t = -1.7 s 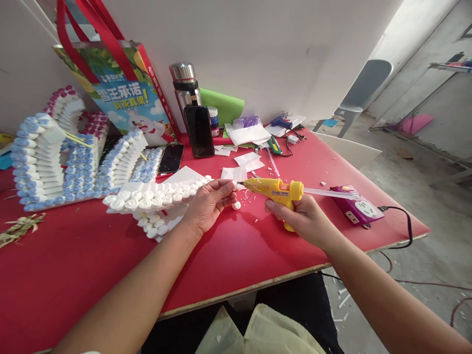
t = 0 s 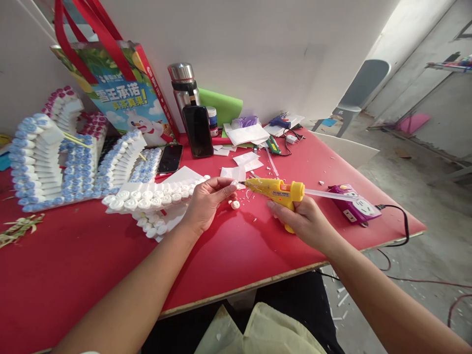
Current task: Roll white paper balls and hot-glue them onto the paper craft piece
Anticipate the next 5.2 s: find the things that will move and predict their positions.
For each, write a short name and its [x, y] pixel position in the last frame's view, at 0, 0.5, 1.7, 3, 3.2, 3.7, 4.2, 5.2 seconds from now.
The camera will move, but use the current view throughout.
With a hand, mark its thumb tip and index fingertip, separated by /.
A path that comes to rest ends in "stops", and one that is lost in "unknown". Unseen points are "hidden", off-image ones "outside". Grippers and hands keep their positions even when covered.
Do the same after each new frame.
yellow hot glue gun: [282, 193] [281, 193] [287, 193] [308, 168] stops
left hand: [238, 186]/[234, 183] [238, 188]/[234, 180] [237, 186]/[233, 180] [233, 183]/[234, 182] stops
right hand: [270, 203]/[288, 219] [270, 205]/[289, 219] [272, 205]/[290, 221] [319, 187]/[311, 172] [257, 177]/[242, 168] [242, 183]/[228, 175] [242, 186]/[227, 176] [245, 188]/[228, 181]

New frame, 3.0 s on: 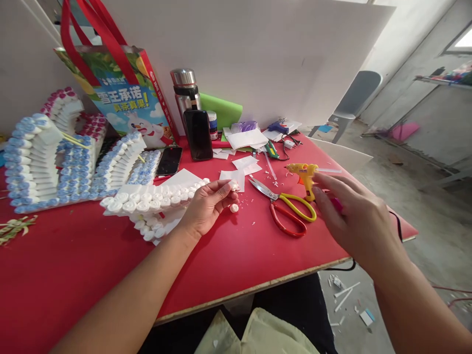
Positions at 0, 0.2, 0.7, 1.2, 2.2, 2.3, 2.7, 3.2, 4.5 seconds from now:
right hand: [316, 192]/[309, 177] [256, 181]/[241, 172] [241, 187]/[227, 179] [241, 190]/[226, 180] [244, 192]/[228, 185] [244, 193]/[228, 185] [244, 190]/[233, 188] [247, 191]/[238, 189] [248, 192]/[235, 191]

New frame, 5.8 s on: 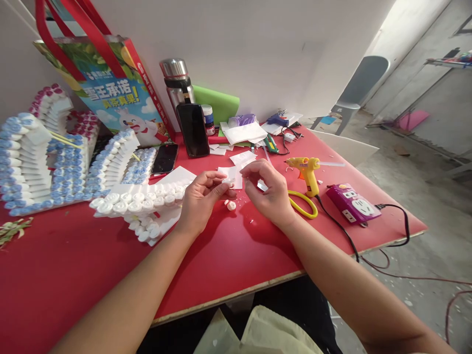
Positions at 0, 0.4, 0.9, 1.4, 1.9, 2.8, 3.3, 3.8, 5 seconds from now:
red and yellow handled scissors: [294, 201] [294, 201] [294, 201] [294, 201] [294, 201] [279, 199] [276, 198] [280, 199] [265, 211]
rolled white paper ball: [228, 182] [232, 182] [233, 185] [233, 187] [228, 184] [232, 186] [230, 183] [232, 186] [233, 192]
left hand: [230, 184]/[225, 177] [229, 184]/[226, 179] [231, 187]/[229, 182] [233, 187]/[231, 184] [229, 183]/[227, 183] [234, 191]/[228, 182] [228, 187]/[229, 184] [230, 189]/[230, 186] [232, 191]/[230, 192]
right hand: [248, 182]/[243, 177] [242, 175]/[243, 180] [241, 184]/[237, 184] [244, 187]/[238, 188] [244, 175]/[250, 179] [285, 206]/[286, 193] [285, 210]/[283, 202] [272, 214]/[278, 194] [258, 218]/[261, 206]

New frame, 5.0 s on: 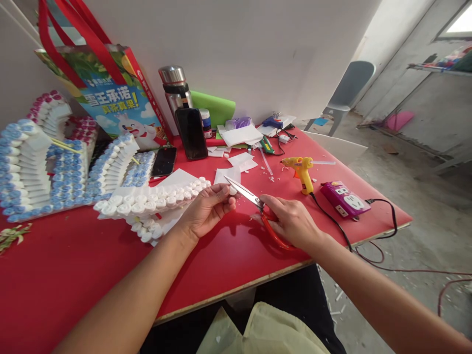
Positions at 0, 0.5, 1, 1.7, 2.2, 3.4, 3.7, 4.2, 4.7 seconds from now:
red and yellow handled scissors: [263, 207] [277, 199] [265, 204] [261, 207] [262, 208] [270, 205] [270, 204] [266, 209] [265, 209]
left hand: [232, 190]/[230, 191] [234, 195]/[233, 181] [232, 190]/[229, 181] [236, 192]/[229, 184] [234, 192]/[228, 184] [230, 190]/[231, 182] [230, 190]/[230, 182] [232, 193]/[230, 187] [234, 195]/[232, 189]
right hand: [257, 215]/[260, 204] [266, 205]/[273, 196] [254, 220]/[261, 199] [250, 221]/[258, 203] [252, 220]/[261, 206] [257, 218]/[266, 200] [259, 216]/[266, 199] [256, 225]/[262, 201] [257, 220]/[262, 201]

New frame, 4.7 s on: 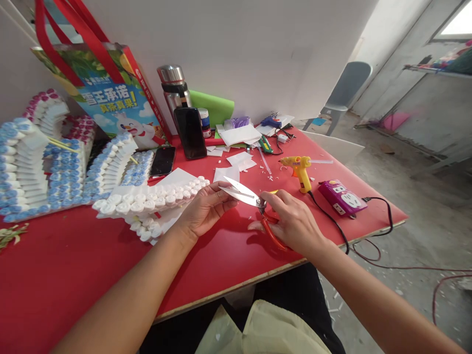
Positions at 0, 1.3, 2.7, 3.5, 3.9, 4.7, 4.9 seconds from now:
red and yellow handled scissors: [263, 207] [276, 190] [290, 191] stops
rolled white paper ball: [231, 204] [231, 204] [231, 204] [241, 184] [241, 182] [237, 184] [231, 188]
left hand: [233, 193]/[230, 188] [234, 193]/[233, 184] [222, 192]/[228, 191] [224, 193]/[230, 197] [222, 197]/[236, 193] [220, 182]/[226, 182] [231, 194]/[229, 192]
right hand: [256, 219]/[261, 200] [279, 196]/[281, 189] [243, 187]/[237, 185] [240, 188]/[238, 180] [239, 188]/[240, 176] [239, 189]/[236, 184] [237, 190]/[231, 186]

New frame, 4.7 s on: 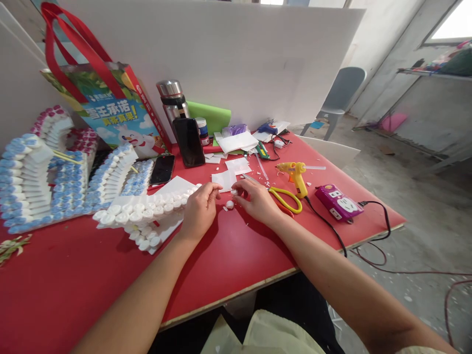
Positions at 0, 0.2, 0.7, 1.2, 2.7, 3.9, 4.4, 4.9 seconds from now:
white paper sheet: [223, 180] [223, 180] [220, 182] [243, 160] [222, 178] [221, 196] [221, 195] [235, 192]
left hand: [217, 191]/[223, 190] [228, 201]/[226, 200] [222, 205]/[226, 206] [217, 188]/[212, 191] [211, 181]/[207, 174] [220, 190]/[222, 186] [221, 189]/[223, 185] [219, 183]/[221, 189]
right hand: [236, 196]/[233, 191] [234, 197]/[228, 193] [227, 184]/[225, 180] [254, 155]/[252, 152] [255, 146]/[257, 156] [239, 159]/[242, 166] [232, 168]/[227, 172] [230, 179]/[224, 174]

